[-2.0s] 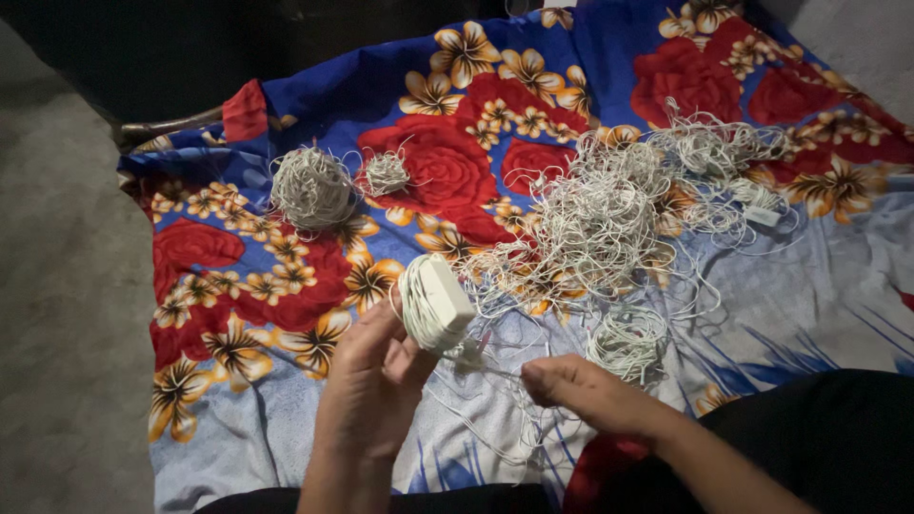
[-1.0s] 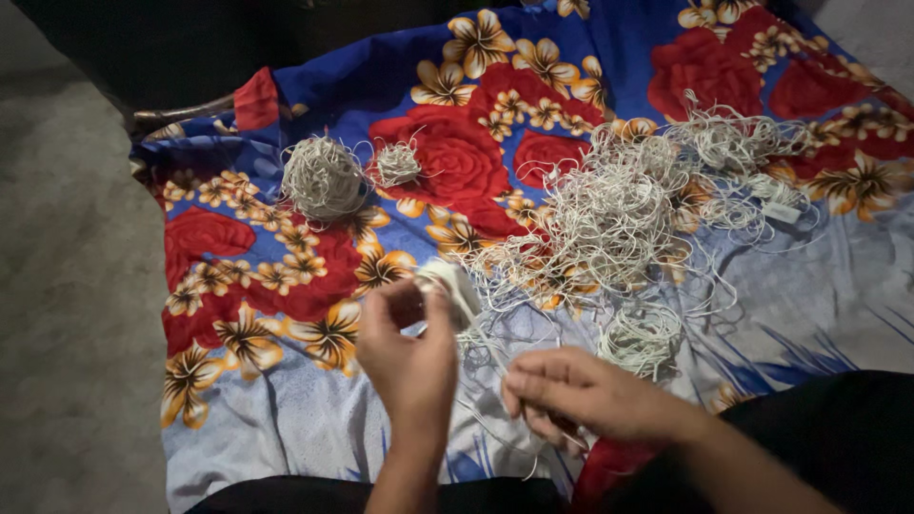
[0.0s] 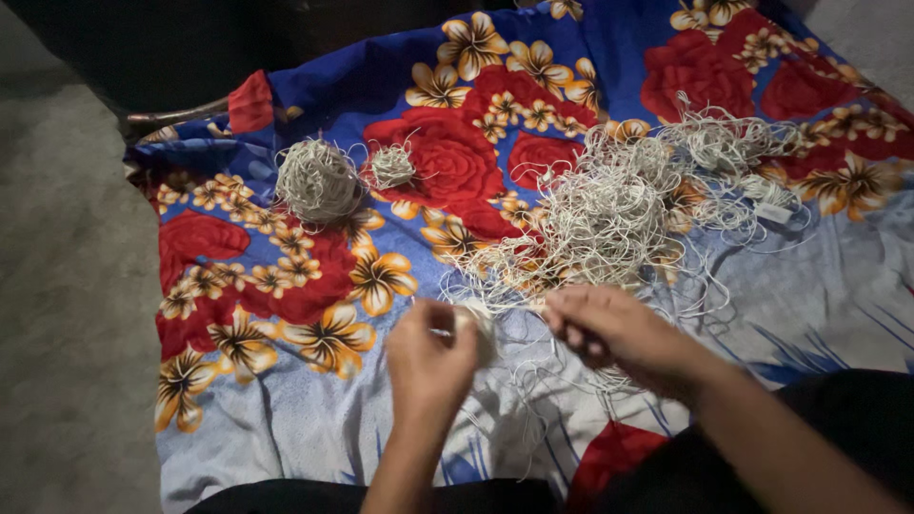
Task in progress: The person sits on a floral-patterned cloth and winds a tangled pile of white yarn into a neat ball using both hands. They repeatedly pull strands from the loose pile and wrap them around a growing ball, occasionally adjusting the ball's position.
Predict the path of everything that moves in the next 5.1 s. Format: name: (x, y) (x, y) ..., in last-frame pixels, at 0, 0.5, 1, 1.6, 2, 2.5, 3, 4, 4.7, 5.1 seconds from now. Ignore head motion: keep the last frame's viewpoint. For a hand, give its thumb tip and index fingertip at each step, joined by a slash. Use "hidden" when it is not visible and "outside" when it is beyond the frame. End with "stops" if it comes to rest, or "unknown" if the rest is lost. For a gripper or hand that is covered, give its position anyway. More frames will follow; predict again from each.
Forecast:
white block wound with white yarn: (470, 334) (458, 298) (529, 387) (487, 312) (488, 301) (448, 283) (447, 279) (491, 328) (482, 307) (478, 305)
left hand: (467, 316)/(457, 320) (426, 296)/(446, 276) (527, 368)/(523, 359) (470, 314)/(465, 283) (450, 299)/(455, 273) (464, 303)/(431, 263) (433, 285)/(444, 271) (517, 357)/(481, 298) (494, 334)/(465, 292) (473, 304)/(457, 287)
right hand: (556, 301)/(564, 334) (547, 329)/(568, 367) (539, 288)/(554, 323) (512, 344)/(502, 354) (519, 329)/(503, 340) (540, 309)/(516, 299) (495, 312)/(493, 300) (496, 299)/(513, 286) (516, 325)/(510, 304) (493, 337)/(512, 269)

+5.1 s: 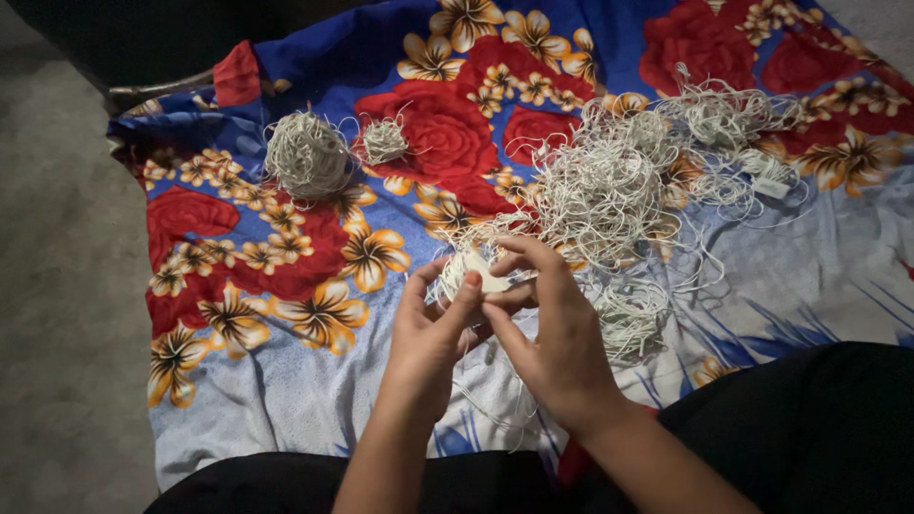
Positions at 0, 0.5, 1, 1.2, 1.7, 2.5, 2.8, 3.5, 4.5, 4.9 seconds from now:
white block wound with white yarn: (473, 278) (450, 274) (480, 294) (500, 297) (480, 311) (520, 352) (512, 339) (502, 325) (477, 310) (433, 298)
left hand: (467, 278)/(452, 262) (435, 269)/(443, 247) (476, 287)/(472, 262) (497, 307)/(489, 271) (504, 311)/(489, 290) (511, 301)/(526, 307) (503, 294)/(513, 301) (494, 288)/(507, 287) (439, 273)/(486, 269) (387, 254)/(440, 248)
right hand: (487, 310)/(506, 241) (514, 333)/(489, 358) (524, 271)/(501, 269) (518, 268)/(510, 258) (498, 315)/(483, 286) (564, 331)/(529, 324) (647, 289)/(636, 269) (692, 241)/(653, 244) (642, 268)/(631, 283) (641, 269)/(669, 222)

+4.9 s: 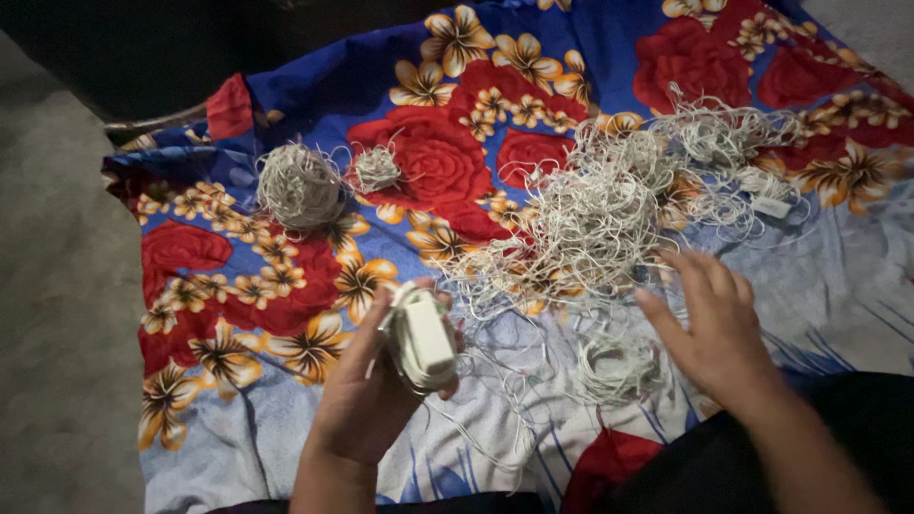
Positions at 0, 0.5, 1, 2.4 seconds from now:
white block wound with white yarn: (421, 337) (494, 393) (494, 379) (513, 361)
left hand: (373, 293)/(428, 285) (483, 350)/(518, 357) (491, 335)/(493, 348) (533, 343)/(514, 351)
right hand: (639, 297)/(666, 247) (542, 362)/(546, 367) (538, 352)/(528, 356) (546, 319)/(549, 349)

